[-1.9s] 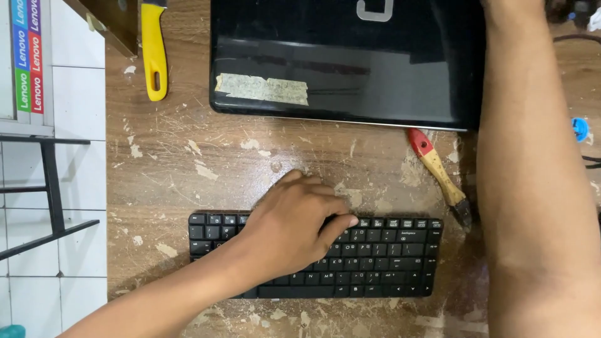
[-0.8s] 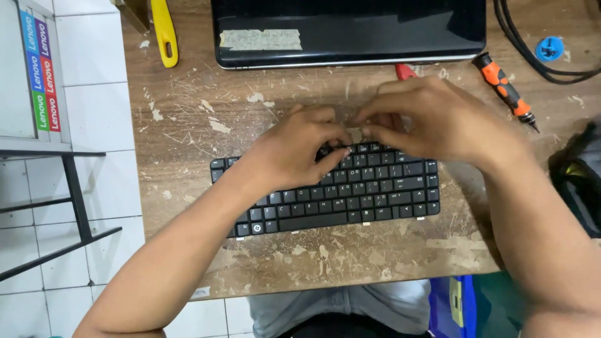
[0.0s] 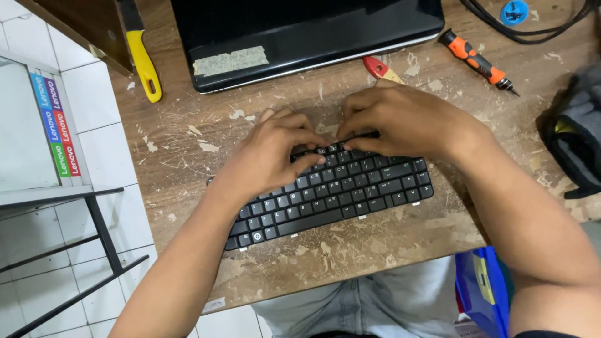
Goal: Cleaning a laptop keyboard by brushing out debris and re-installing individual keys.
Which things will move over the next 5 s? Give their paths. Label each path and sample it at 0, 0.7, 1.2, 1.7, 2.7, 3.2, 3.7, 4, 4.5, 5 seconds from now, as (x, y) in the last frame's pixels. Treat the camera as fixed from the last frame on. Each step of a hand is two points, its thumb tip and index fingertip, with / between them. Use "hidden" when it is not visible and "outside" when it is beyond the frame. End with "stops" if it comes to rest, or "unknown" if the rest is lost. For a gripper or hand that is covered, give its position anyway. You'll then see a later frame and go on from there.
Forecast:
left hand: (325, 167)/(325, 150) (323, 162)/(321, 149) (325, 163)/(317, 152) (345, 173)/(336, 156) (341, 167)/(336, 156) (341, 164)/(335, 157) (351, 163)/(334, 153) (341, 165)/(335, 151) (340, 165)/(333, 150) (338, 168)/(329, 147)
right hand: (348, 149)/(338, 141) (346, 148)/(343, 141) (333, 149)/(339, 148) (363, 114)/(362, 115) (344, 140)/(344, 141) (342, 140)/(348, 142) (343, 139)/(348, 141) (345, 146)/(354, 149) (343, 146)/(362, 150) (340, 151)/(349, 152)

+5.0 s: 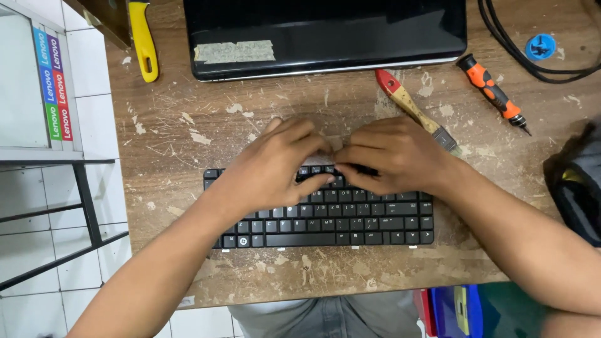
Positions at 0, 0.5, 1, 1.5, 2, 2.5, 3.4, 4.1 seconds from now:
wooden paintbrush with red tip: (417, 112) (417, 112) (417, 112) (417, 112) (417, 112) (417, 112) (391, 88) (364, 150)
small black keycap: hidden hidden (305, 185) (292, 185) (296, 185) (294, 187) (329, 166) hidden
left hand: (330, 180)/(325, 156) (323, 187)/(316, 167) (318, 183)/(313, 157) (315, 186)/(309, 171) (316, 183)/(305, 184) (314, 183)/(305, 178) (334, 155)/(331, 157) (303, 136)/(296, 144)
right hand: (336, 163)/(344, 164) (332, 174)/(331, 173) (326, 171)/(325, 167) (324, 172)/(323, 169) (324, 170)/(326, 167) (326, 169)/(327, 170) (359, 134)/(371, 124) (343, 166)/(344, 155)

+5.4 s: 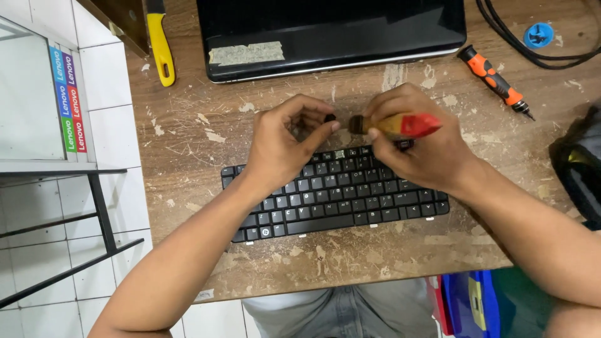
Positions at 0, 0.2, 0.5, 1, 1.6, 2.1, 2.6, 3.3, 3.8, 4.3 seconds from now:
wooden paintbrush with red tip: (392, 125) (422, 117) (393, 135) (396, 126) (388, 134) (401, 129) (396, 131) (388, 135) (404, 120) (415, 137)
small black keycap: (331, 118) (332, 120) (336, 120) (337, 120) (336, 126) (339, 121) (337, 124) (334, 131) (341, 132) (341, 133)
left hand: (336, 130)/(333, 117) (334, 131)/(337, 116) (331, 129)/(339, 115) (331, 132)/(340, 107) (332, 131)/(341, 108) (336, 132)/(342, 116) (326, 138)/(341, 106) (329, 136)/(343, 109) (336, 135)/(353, 129) (334, 141)/(344, 106)
right hand: (369, 131)/(374, 123) (388, 121)/(403, 107) (366, 141)/(375, 127) (366, 134)/(374, 121) (361, 144)/(367, 128) (370, 135)/(380, 120) (369, 138)/(376, 122) (362, 147)/(368, 129) (375, 133)/(382, 119) (379, 143)/(392, 128)

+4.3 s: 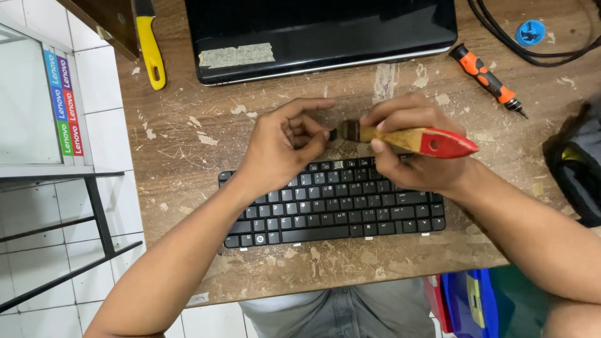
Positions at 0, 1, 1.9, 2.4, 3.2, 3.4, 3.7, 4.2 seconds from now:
wooden paintbrush with red tip: (404, 138) (386, 100) stops
small black keycap: (332, 134) (339, 143) (347, 141) (345, 138) (342, 149) (340, 157) (338, 166) (339, 165)
left hand: (326, 142)/(335, 107) (334, 144)/(331, 100) (342, 152)/(342, 136) (338, 147)/(340, 135) (340, 149)/(343, 141) (355, 190)/(365, 185) outside outside
right hand: (370, 144)/(382, 129) (342, 149)/(342, 133) (353, 149)/(349, 143) (352, 154)/(345, 137) (343, 154)/(337, 149) (342, 177)/(342, 163) (340, 167)/(333, 162) (343, 165)/(334, 161)

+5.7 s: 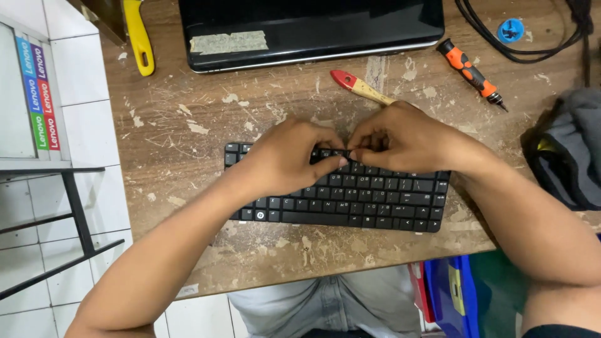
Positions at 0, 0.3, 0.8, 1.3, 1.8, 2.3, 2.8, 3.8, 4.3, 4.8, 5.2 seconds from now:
black laptop keyboard: (335, 188) (334, 191) (334, 189) (332, 186) (313, 177) stops
small black keycap: (349, 154) (350, 159) (350, 158) (350, 156) (347, 154) (346, 150) (320, 134) stops
left hand: (343, 163)/(343, 155) (340, 172)/(340, 161) (341, 169)/(338, 160) (341, 167)/(340, 153) (338, 168)/(337, 133) (340, 166)/(331, 142) (337, 165)/(329, 139) (301, 119)/(298, 115) (296, 118)/(298, 110) (310, 123)/(306, 128) (320, 150)/(314, 153)
right hand: (356, 155)/(356, 162) (355, 160)/(356, 169) (359, 161)/(358, 166) (357, 156)/(356, 163) (349, 154)/(351, 163) (347, 152)/(348, 159) (350, 135)/(341, 147) (334, 156)/(321, 130) (328, 167)/(319, 134) (333, 137)/(326, 119) (336, 142)/(332, 143)

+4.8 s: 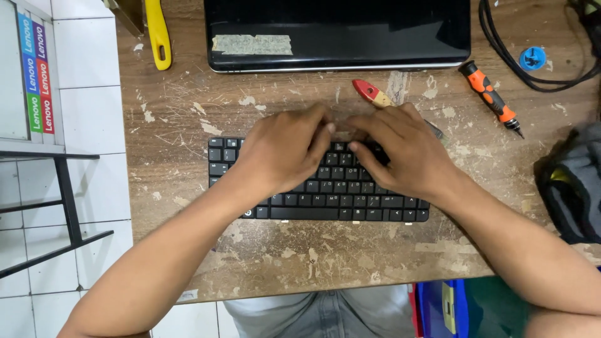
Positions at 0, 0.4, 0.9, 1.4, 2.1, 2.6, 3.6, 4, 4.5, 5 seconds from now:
small black keycap: (339, 146) (339, 146) (339, 146) (339, 146) (339, 146) (339, 146) (347, 158) (351, 158) (351, 158) (343, 129)
left hand: (329, 134)/(323, 139) (337, 162)/(330, 165) (340, 164)/(328, 168) (343, 166)/(335, 171) (327, 168)/(333, 154) (331, 167)/(332, 154) (340, 167)/(333, 158) (341, 163)/(326, 159) (337, 154)/(333, 156) (338, 131)/(343, 130)
right hand: (350, 150)/(345, 131) (353, 155)/(348, 156) (356, 158)/(352, 163) (355, 162)/(353, 167) (354, 154)/(351, 145) (351, 154)/(348, 153) (349, 160)/(353, 158) (350, 159)/(355, 159) (351, 160)/(356, 157) (364, 131)/(375, 132)

